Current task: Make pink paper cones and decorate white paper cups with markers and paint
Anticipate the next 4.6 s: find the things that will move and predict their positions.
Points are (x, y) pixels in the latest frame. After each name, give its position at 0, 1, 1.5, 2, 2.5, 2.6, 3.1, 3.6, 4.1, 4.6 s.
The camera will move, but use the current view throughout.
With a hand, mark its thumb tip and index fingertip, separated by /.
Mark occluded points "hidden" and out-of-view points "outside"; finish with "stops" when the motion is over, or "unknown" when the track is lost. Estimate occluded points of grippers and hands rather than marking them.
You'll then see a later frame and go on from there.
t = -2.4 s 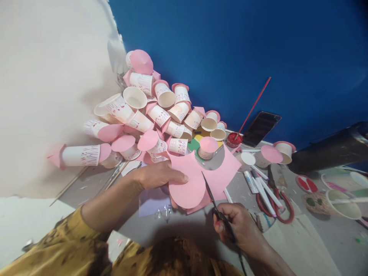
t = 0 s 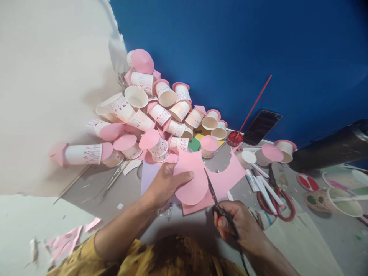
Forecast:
pink paper circle cutout: (192, 182) (190, 181) (191, 183) (189, 183) (188, 186) (188, 186) (189, 186) (187, 187) (185, 188) (181, 192)
left hand: (196, 174)/(194, 179) (196, 171)/(193, 174) (197, 176)/(194, 178) (196, 175)/(191, 175) (197, 179)/(192, 180) (198, 178)/(190, 179) (198, 179)/(192, 177) (196, 179)/(188, 178) (193, 182)/(189, 179) (192, 190)/(178, 187)
right hand: (214, 219)/(218, 228) (210, 218)/(221, 228) (211, 221)/(220, 227) (210, 221)/(221, 228) (210, 222)/(220, 227) (210, 222)/(221, 228) (211, 221)/(220, 228) (210, 223)/(222, 229) (211, 225)/(223, 230) (211, 230)/(220, 233)

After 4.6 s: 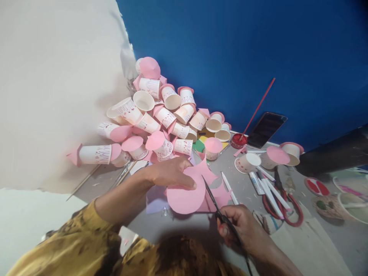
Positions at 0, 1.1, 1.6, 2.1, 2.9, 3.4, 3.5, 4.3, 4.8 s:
black-handled scissors: (219, 211) (223, 199) (224, 198) (224, 199) stops
pink paper circle cutout: (186, 192) (197, 172) (199, 172) (198, 173) (197, 176) (196, 177) stops
left hand: (197, 189)/(183, 186) (206, 174)/(200, 181) (206, 174)/(202, 182) (204, 175)/(201, 183) (201, 178)/(197, 182) (199, 179)/(193, 184) (199, 181)/(191, 186) (201, 184)/(192, 191) (199, 184)/(195, 191)
right hand: (215, 230)/(224, 234) (224, 213)/(223, 224) (223, 211)/(224, 222) (221, 214)/(225, 225) (220, 215)/(224, 225) (220, 215)/(226, 226) (218, 217)/(224, 226) (220, 217)/(223, 225) (217, 217)/(228, 227)

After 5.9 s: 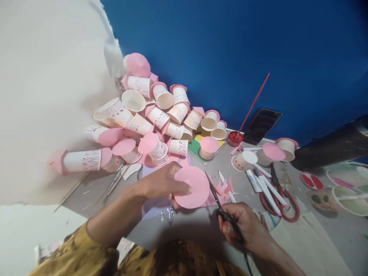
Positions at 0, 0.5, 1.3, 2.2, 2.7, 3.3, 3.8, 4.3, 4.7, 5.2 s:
black-handled scissors: (220, 207) (219, 209) (240, 193) (239, 192) (222, 202) (219, 202) (220, 204) (237, 189) (243, 188) (241, 188)
pink paper circle cutout: (191, 187) (189, 191) (202, 185) (213, 202) (199, 191) (197, 192) (197, 192) (207, 186) (215, 191) (212, 191)
left hand: (193, 192)/(186, 195) (189, 194)/(181, 199) (208, 188)/(206, 192) (223, 193)/(216, 191) (208, 179)/(199, 182) (206, 182)/(197, 184) (206, 182)/(196, 184) (213, 175)/(207, 174) (223, 188)/(213, 182) (217, 185)/(211, 178)
right hand: (213, 227)/(227, 233) (212, 232)/(227, 236) (230, 207)/(222, 199) (223, 208)/(229, 206) (225, 225)/(222, 225) (219, 227)/(222, 227) (219, 223)/(223, 229) (225, 206)/(221, 197) (227, 197)/(228, 195) (224, 200)/(226, 193)

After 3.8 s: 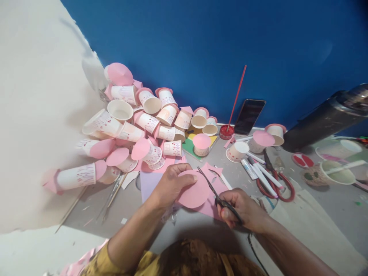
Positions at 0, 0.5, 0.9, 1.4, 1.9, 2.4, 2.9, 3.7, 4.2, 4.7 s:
black-handled scissors: (217, 196) (231, 179) (237, 177) (235, 178) (239, 171) (231, 182) (232, 177) (221, 188) (223, 183) (237, 177)
pink paper circle cutout: (193, 189) (202, 181) (211, 185) (208, 185) (208, 182) (208, 197) (202, 179) (197, 174) (198, 172) (213, 180)
left hand: (200, 177)/(192, 181) (206, 170)/(201, 170) (217, 180)/(208, 176) (211, 178)/(205, 174) (208, 183)/(200, 180) (214, 192)/(214, 184) (205, 172)/(200, 169) (198, 166)/(197, 163) (199, 165)/(198, 163) (212, 173)/(209, 172)
right hand: (217, 215)/(223, 219) (221, 197)/(219, 190) (223, 188)/(224, 187) (220, 192)/(222, 185) (231, 177)/(226, 183) (223, 202)/(226, 198) (226, 187)/(223, 194) (221, 201)/(219, 207) (224, 196)/(220, 204) (222, 187)/(224, 183)

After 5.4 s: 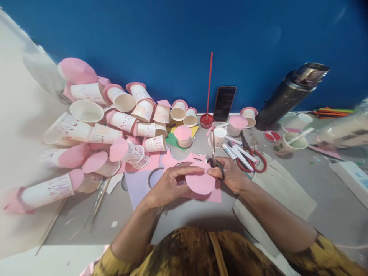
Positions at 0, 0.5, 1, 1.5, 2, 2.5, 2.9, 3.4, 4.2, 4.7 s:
pink paper circle cutout: (201, 179) (197, 164) (196, 166) (196, 166) (196, 166) (196, 167) (199, 169) (199, 171) stops
left hand: (198, 186)/(203, 171) (197, 169)/(198, 171) (195, 166)/(185, 167) (196, 166)/(184, 161) (196, 166)/(184, 161) (198, 168)/(185, 163) (204, 171)/(193, 164) (206, 176)/(202, 182) (200, 182)/(199, 183) (201, 182)/(198, 181)
right hand: (206, 172)/(210, 171) (203, 173)/(205, 164) (204, 172)/(208, 171) (203, 172)/(210, 173) (203, 172)/(210, 174) (203, 174)/(208, 172) stops

